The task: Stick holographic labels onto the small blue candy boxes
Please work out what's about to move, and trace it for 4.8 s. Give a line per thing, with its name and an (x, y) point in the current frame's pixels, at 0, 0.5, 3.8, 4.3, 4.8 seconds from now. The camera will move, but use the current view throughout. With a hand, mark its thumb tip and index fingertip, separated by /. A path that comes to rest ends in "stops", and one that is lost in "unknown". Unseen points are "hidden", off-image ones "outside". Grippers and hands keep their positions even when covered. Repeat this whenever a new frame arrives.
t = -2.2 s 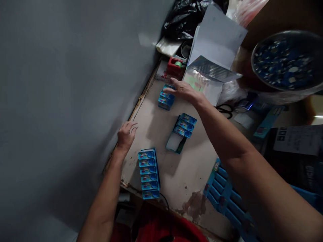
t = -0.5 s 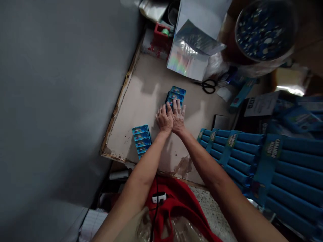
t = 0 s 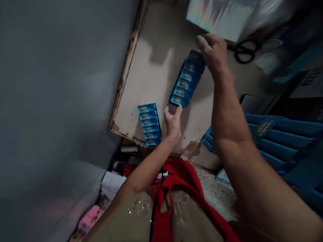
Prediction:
small bunch of blue candy boxes: (182, 93) (208, 91) hidden hidden hidden
stack of blue candy boxes: (187, 79) (197, 83) hidden hidden hidden
right hand: (195, 46)/(192, 53) (212, 105)/(195, 106) (201, 114)/(193, 115) (183, 124)/(181, 122) (189, 125)/(186, 122)

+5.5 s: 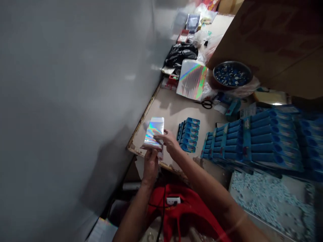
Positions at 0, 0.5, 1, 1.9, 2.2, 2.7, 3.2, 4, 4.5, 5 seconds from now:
folded holographic label sheet: (154, 134) (165, 153) (172, 158) (156, 160) (159, 157) (161, 144) (162, 138) stops
holographic label strip: hidden hidden hidden hidden hidden (160, 141) (187, 121) (193, 118) (195, 120) (195, 120)
holographic label strip: hidden hidden hidden hidden hidden hidden hidden (193, 129) (196, 127) (196, 123)
left hand: (160, 149)/(161, 148) (160, 148)/(153, 139) unknown
right hand: (155, 134)/(157, 130) (170, 152)/(170, 151) (185, 145)/(187, 147) (154, 150)/(146, 144) (158, 148)/(150, 143) (160, 143)/(159, 147) (193, 119)/(193, 124) (197, 118)/(197, 121) (200, 117)/(204, 118) (199, 112)/(202, 118)

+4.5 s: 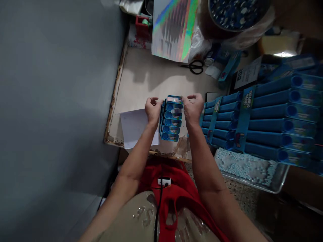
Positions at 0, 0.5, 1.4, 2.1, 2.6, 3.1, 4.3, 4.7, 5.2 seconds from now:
folded holographic label sheet: (138, 128) (138, 128) (138, 128) (138, 136) (136, 141) (135, 139) (142, 132) (143, 130) (138, 131)
holographic label strip: hidden hidden hidden hidden hidden hidden (143, 127) (153, 127) (166, 122)
left hand: (163, 100)/(159, 101) (172, 106)/(168, 110) (157, 101)/(151, 103) (129, 124)/(129, 124) (124, 129)/(125, 130) (125, 129)/(126, 129) (129, 122)/(130, 122) (130, 120)/(130, 119) (150, 120)/(149, 119)
right hand: (181, 95)/(186, 97) (178, 92)/(184, 98) (177, 106)/(187, 102) (139, 125)/(136, 124) (132, 132)/(128, 126) (136, 135)/(134, 127) (146, 127)/(148, 128) (157, 128)/(162, 131) (172, 122)/(175, 126)

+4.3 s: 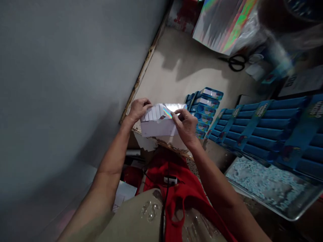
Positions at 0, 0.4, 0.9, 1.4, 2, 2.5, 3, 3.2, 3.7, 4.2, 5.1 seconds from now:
folded holographic label sheet: (160, 120) (160, 119) (160, 117) (160, 117) (160, 117) (160, 117) (157, 120) (157, 119) (154, 114) (154, 109) (154, 109)
holographic label strip: (168, 113) (182, 114) (200, 112) (202, 109) stops
holographic label strip: hidden hidden hidden hidden hidden hidden hidden (153, 100) (163, 105) (188, 113) (192, 120)
left hand: (150, 106)/(151, 107) (149, 105)/(150, 103) (180, 106)/(178, 105) (203, 104)/(193, 108) (201, 101)/(192, 105) (153, 95)/(147, 90) (149, 108)/(151, 103) (149, 104)/(152, 106) (145, 99)/(146, 91) (185, 109)/(179, 113) (190, 114)/(182, 119)
right hand: (172, 113)/(173, 116) (189, 116)/(191, 120) (208, 113)/(209, 118) (211, 107)/(211, 113) (206, 104)/(207, 111) (199, 91)/(202, 95) (154, 97)/(159, 95) (157, 98)/(159, 98) (168, 103)/(169, 109) (192, 113)/(191, 118) (197, 121)/(195, 126)

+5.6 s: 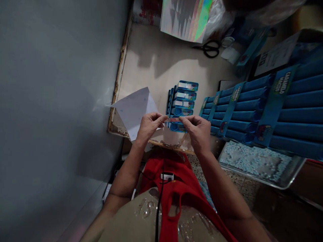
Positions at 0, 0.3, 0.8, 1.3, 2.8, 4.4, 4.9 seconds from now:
folded holographic label sheet: (135, 113) (135, 113) (135, 113) (135, 113) (132, 134) (133, 120) (133, 120)
holographic label strip: (174, 120) (175, 117) (178, 112) stops
holographic label strip: hidden hidden hidden hidden hidden (175, 127) (175, 120)
holographic label strip: hidden hidden hidden hidden hidden (192, 144) (188, 137)
left hand: (171, 116)/(165, 121) (172, 114)/(167, 117) (176, 109)/(172, 113) (133, 91)/(127, 88) (128, 123)/(132, 121) (170, 125)/(164, 127) (171, 118)/(167, 120)
right hand: (179, 117)/(180, 121) (183, 113)/(182, 117) (184, 110)/(187, 113) (181, 112)/(192, 106) (135, 121)/(135, 120) (180, 126)/(182, 131) (181, 118)/(188, 119)

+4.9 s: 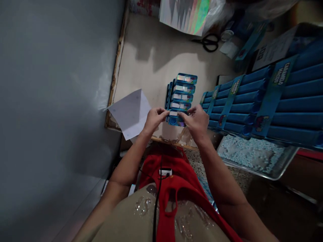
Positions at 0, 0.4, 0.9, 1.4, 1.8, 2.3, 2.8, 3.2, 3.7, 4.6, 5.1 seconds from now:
folded holographic label sheet: (130, 114) (130, 114) (130, 114) (130, 114) (130, 114) (130, 114) (130, 114) (135, 117) (136, 127) (135, 130) (158, 129)
holographic label strip: (187, 130) (185, 126) (180, 133) (175, 128) (171, 129) (176, 122) (176, 123) (174, 122) (174, 122) (173, 120) hidden
left hand: (170, 112)/(166, 114) (176, 122)/(170, 122) (179, 130)/(173, 127) (166, 129)/(166, 125) (166, 130)/(168, 126) (170, 121)/(166, 114) (174, 121)/(167, 118) (125, 103)/(124, 100) (136, 129)/(129, 122) (133, 115)/(133, 117) (165, 123)/(168, 122)
right hand: (180, 112)/(187, 113) (184, 111)/(190, 114) (184, 109)/(186, 115) (183, 128)/(183, 120) (176, 130)/(177, 125) (183, 121)/(184, 126) (179, 119)/(191, 121) (180, 124)/(187, 124) (141, 121)/(144, 118) (175, 96)/(198, 83) unknown

